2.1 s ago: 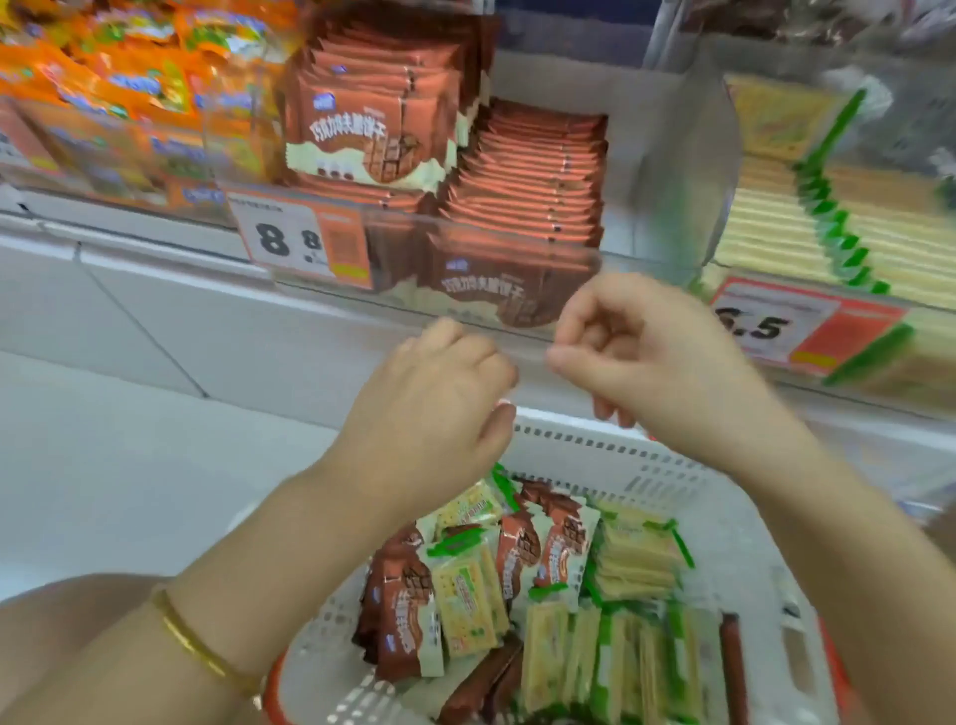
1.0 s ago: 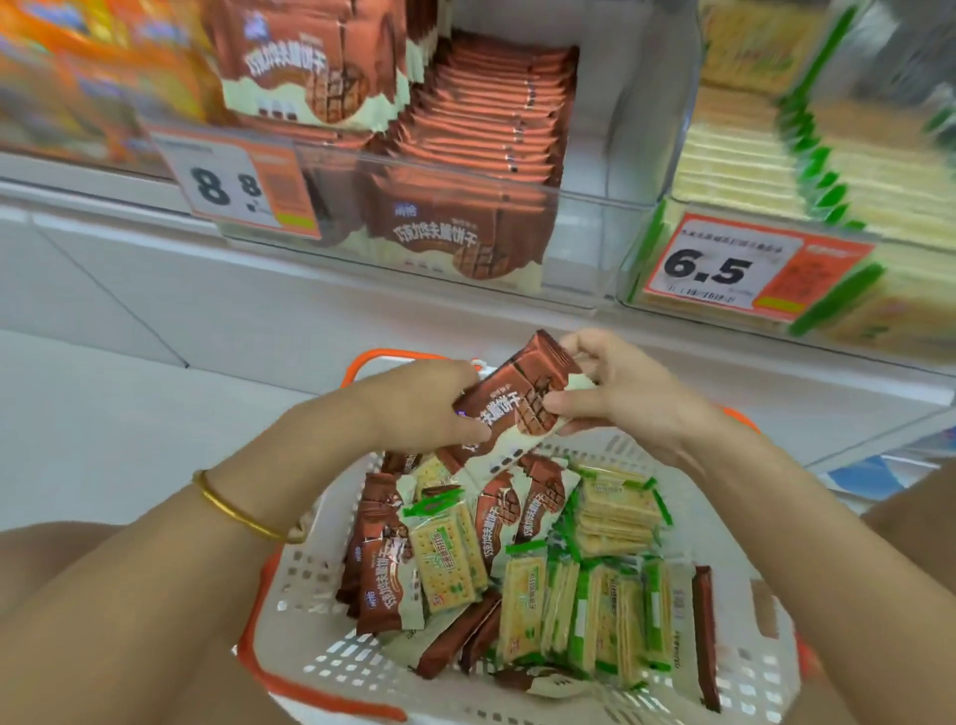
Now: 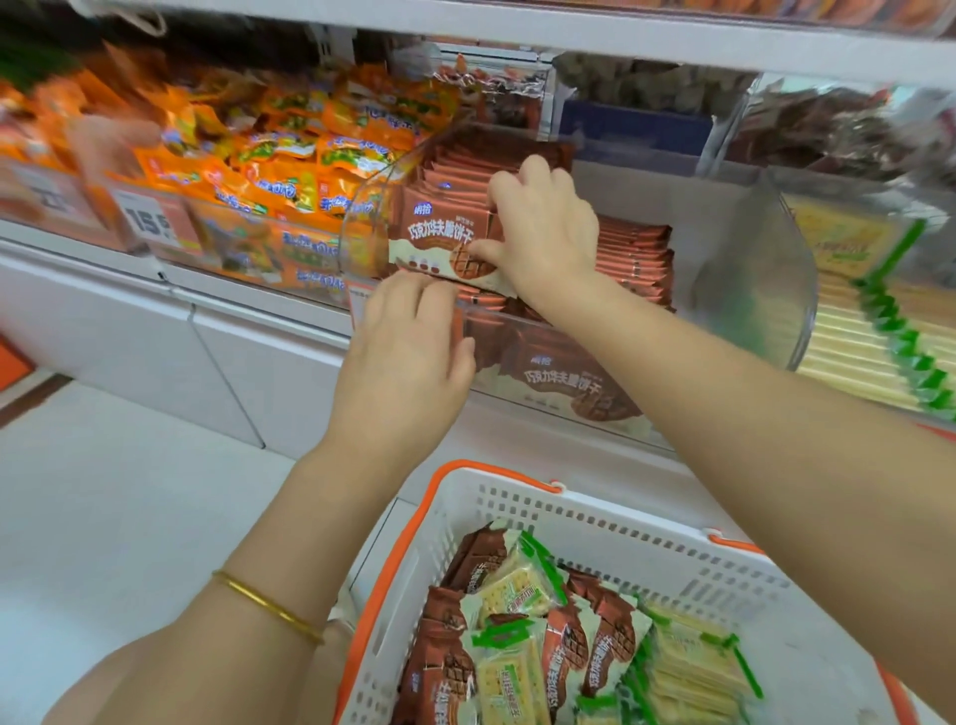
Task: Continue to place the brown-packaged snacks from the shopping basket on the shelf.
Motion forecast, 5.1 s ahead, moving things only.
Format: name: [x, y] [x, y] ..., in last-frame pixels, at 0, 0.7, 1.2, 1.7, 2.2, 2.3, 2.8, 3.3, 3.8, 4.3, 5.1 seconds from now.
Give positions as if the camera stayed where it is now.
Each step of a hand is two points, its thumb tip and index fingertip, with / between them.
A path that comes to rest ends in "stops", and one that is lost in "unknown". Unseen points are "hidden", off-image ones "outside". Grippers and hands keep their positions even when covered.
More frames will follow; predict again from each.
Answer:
brown wafer packet: [456, 239] [424, 227] [424, 227] [424, 227] [424, 227] [424, 227] hidden hidden hidden hidden hidden
brown wafer packet: [565, 655] [565, 655] [564, 654] [628, 571] [574, 281] [528, 232] [455, 242] [468, 270] [468, 270] [468, 270] hidden
brown wafer packet: hidden hidden hidden [569, 663] [569, 663] [569, 663] [569, 663] [569, 663] [573, 658] [619, 610] [452, 242]
left hand: [459, 340]/[442, 304] [608, 590]/[596, 573] [598, 626]/[596, 604] [606, 577]/[607, 519] [480, 318]/[441, 206] [436, 298]/[391, 209] [426, 361]/[423, 284] [564, 547]/[568, 515] [569, 573]/[563, 554] [571, 572]/[565, 537] [451, 348]/[432, 285]
right hand: [470, 234]/[499, 191] [638, 577]/[636, 574] [612, 650]/[621, 613] [661, 565]/[654, 543] [588, 292]/[625, 236] [554, 227]/[588, 181] [456, 246]/[493, 182] [608, 496]/[601, 486] [575, 633]/[575, 591] [616, 586]/[611, 566] [456, 244]/[496, 190]

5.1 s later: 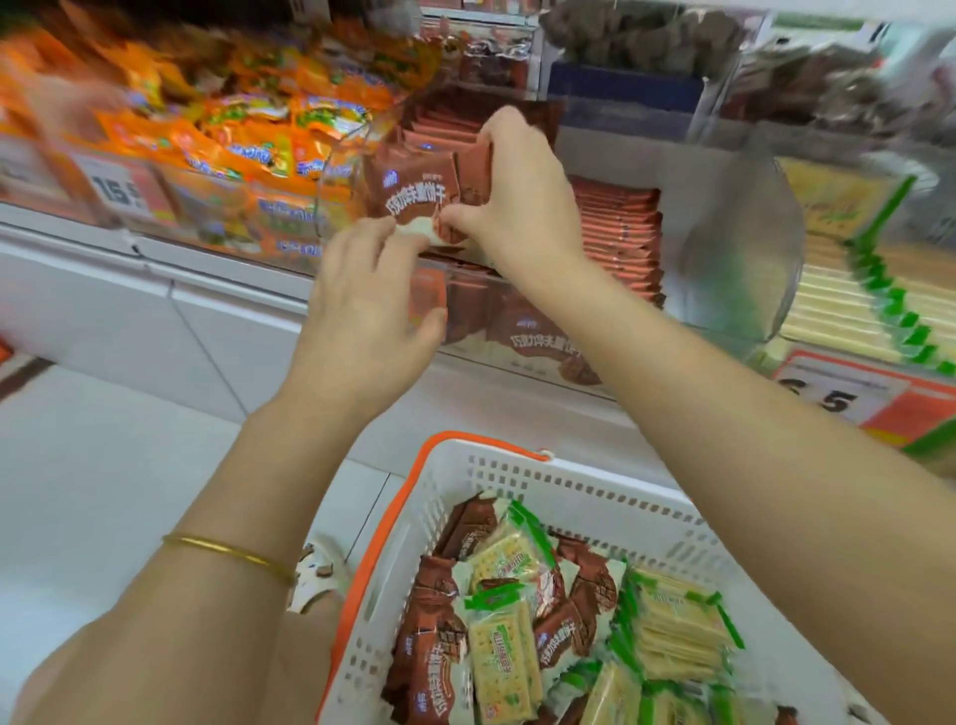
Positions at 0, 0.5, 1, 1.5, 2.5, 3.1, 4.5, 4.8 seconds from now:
brown wafer packet: [565, 635] [565, 635] [565, 635] [563, 639] [561, 252] [417, 218] hidden [424, 224]
brown wafer packet: [595, 583] [595, 583] [595, 583] [595, 583] [595, 583] [595, 583] [582, 617] [614, 573]
left hand: [434, 312]/[414, 249] [440, 319]/[414, 251] [479, 316]/[478, 273] [570, 571]/[566, 541] [412, 271]/[405, 232] [412, 318]/[408, 238] [534, 554]/[537, 520] [534, 529]/[531, 503]
right hand: [437, 204]/[477, 146] [449, 222]/[491, 163] [526, 245]/[578, 194] [586, 643]/[570, 584] [582, 212]/[596, 186] [438, 201]/[478, 150] [592, 597]/[601, 571] [611, 569]/[613, 539]

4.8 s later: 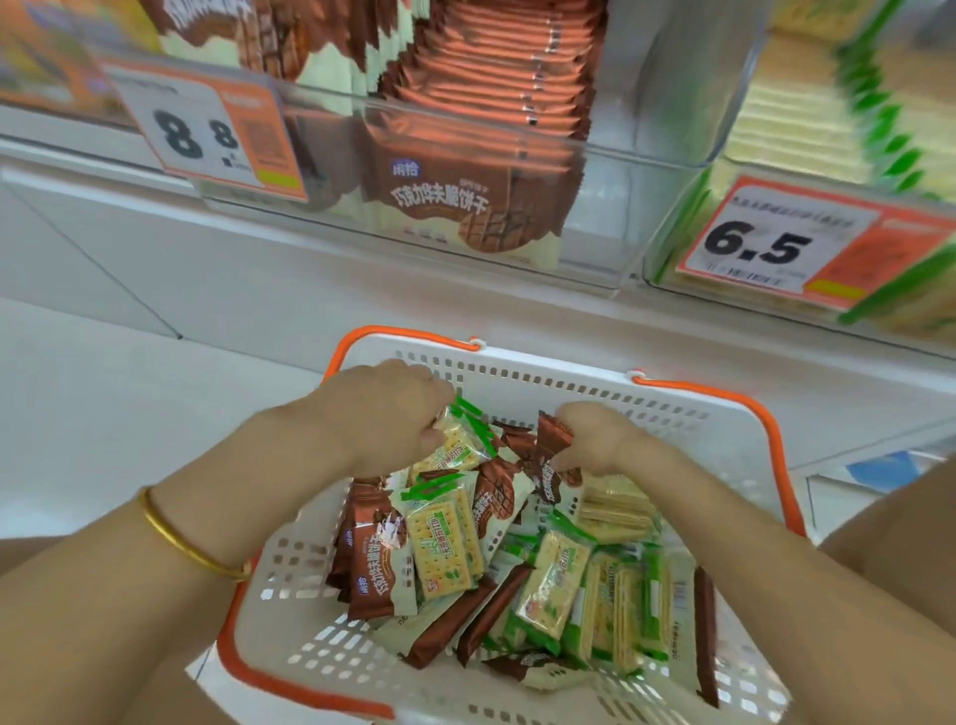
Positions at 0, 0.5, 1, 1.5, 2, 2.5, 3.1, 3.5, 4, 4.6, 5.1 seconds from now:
brown wafer packet: [554, 456] [365, 258] outside outside outside outside outside outside outside hidden hidden
brown wafer packet: [497, 501] [497, 501] [497, 501] [497, 501] [497, 501] [497, 501] [497, 501] [506, 512] [493, 401] outside outside
left hand: [451, 422]/[453, 395] [346, 222]/[320, 171] [245, 157]/[209, 65] [249, 142]/[210, 39] [236, 63]/[195, 2] [254, 108]/[213, 29] [473, 454]/[474, 430] [467, 464]/[470, 449] [483, 411]/[487, 370] [169, 75]/outside [194, 131]/outside
right hand: [547, 453]/[553, 425] [382, 239]/[385, 145] outside outside outside outside [541, 461]/[535, 451] [520, 491]/[533, 471] [501, 379]/[510, 367] outside outside

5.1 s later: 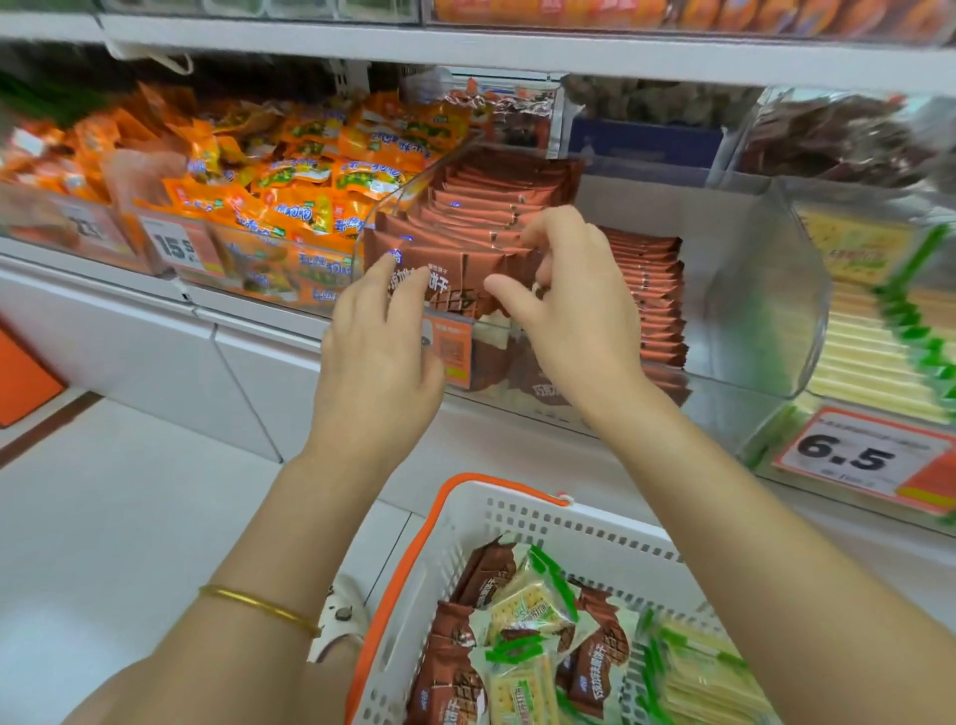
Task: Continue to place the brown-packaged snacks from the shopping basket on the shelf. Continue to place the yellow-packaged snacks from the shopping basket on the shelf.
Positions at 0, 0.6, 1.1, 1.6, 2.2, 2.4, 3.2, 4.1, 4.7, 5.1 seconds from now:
yellow cracker packet with green ends: [521, 688] [521, 688] [532, 717] [644, 660] outside outside [819, 246] [859, 265] stops
left hand: [415, 347]/[418, 273] [591, 670]/[589, 638] [528, 641]/[514, 623] [644, 604]/[618, 559] outside outside [856, 359]/[818, 349] [779, 614]/[761, 601] [721, 646]/[721, 634] [737, 654]/[733, 638]
right hand: [488, 266]/[519, 234] [659, 663]/[645, 653] outside/[545, 692] [635, 661]/[634, 636] outside outside [851, 254]/[941, 219] [841, 686]/[844, 679] outside outside

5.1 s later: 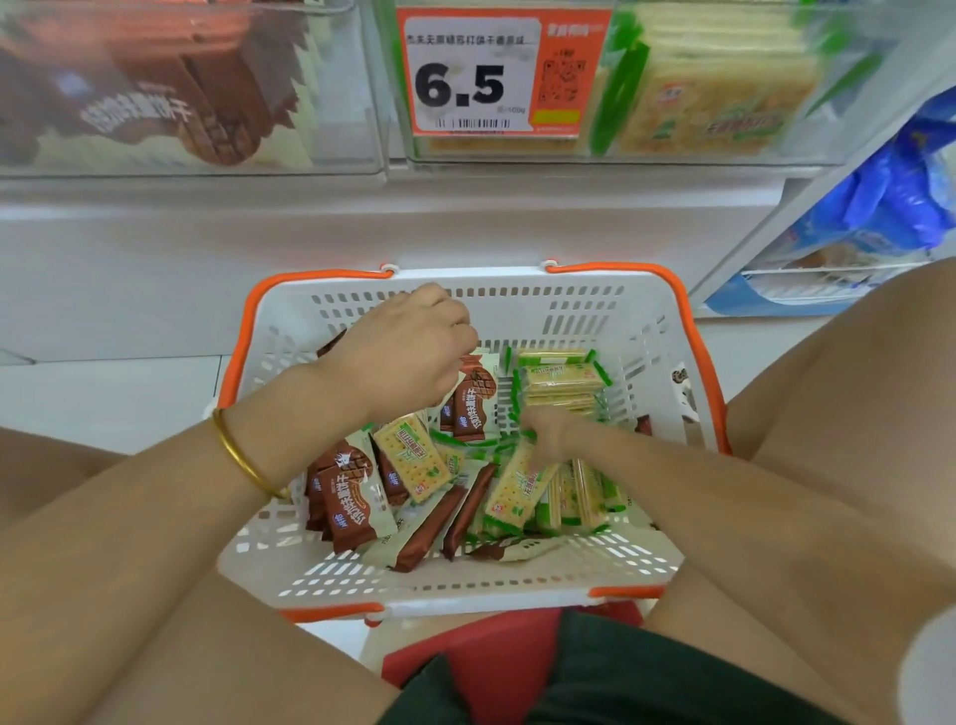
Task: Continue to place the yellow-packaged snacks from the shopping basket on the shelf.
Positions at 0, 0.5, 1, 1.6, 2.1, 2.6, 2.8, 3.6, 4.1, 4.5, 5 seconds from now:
yellow cracker packet with green ends: [521, 483] [507, 322] outside outside outside outside outside outside outside hidden hidden
yellow cracker packet with green ends: [412, 456] [412, 456] [412, 456] [412, 456] [412, 456] [412, 456] [412, 456] [457, 304] outside outside outside
left hand: [460, 350]/[466, 339] [481, 309]/[484, 296] outside outside outside [431, 355]/[431, 343] [419, 378]/[426, 357] [442, 307]/[418, 269] outside outside outside
right hand: [527, 466]/[522, 423] [553, 303]/[553, 267] outside outside outside [495, 391]/[505, 386] [455, 450]/[471, 422] [467, 322]/[449, 303] [610, 37]/outside outside outside

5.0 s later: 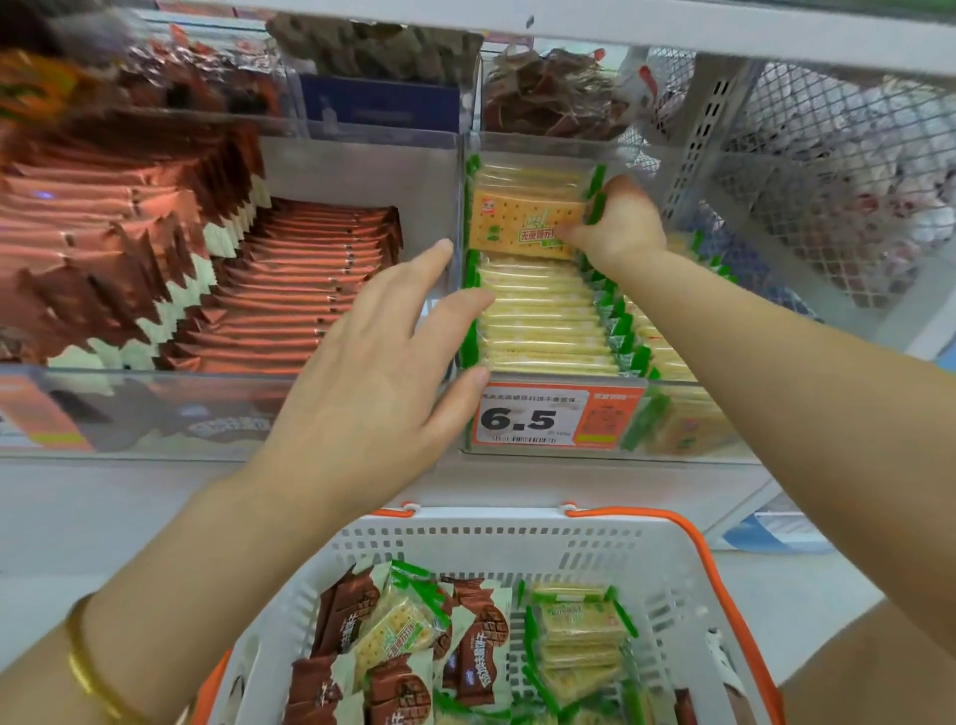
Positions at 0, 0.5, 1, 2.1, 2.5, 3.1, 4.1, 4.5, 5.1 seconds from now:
yellow cracker packet with green ends: [397, 625] [397, 625] [397, 613] [676, 262] [535, 229] [532, 241] [532, 241] [532, 241] hidden
yellow cracker packet with green ends: hidden hidden hidden [432, 632] [432, 632] [432, 632] [441, 605] [637, 487] [542, 241]
left hand: [479, 363]/[474, 294] [486, 423]/[508, 393] [385, 645]/[378, 615] [548, 302]/[511, 230] [497, 349]/[484, 297] [453, 388]/[466, 365] [392, 605]/[388, 547] [527, 456]/[523, 440] [503, 388]/[488, 317]
right hand: [557, 223]/[593, 202] [574, 378]/[601, 377] [410, 630]/[428, 598] [690, 249]/[731, 254] [553, 207]/[590, 193] [595, 233]/[640, 204] [465, 586]/[472, 578] [712, 504]/[685, 459] [571, 230]/[599, 198]

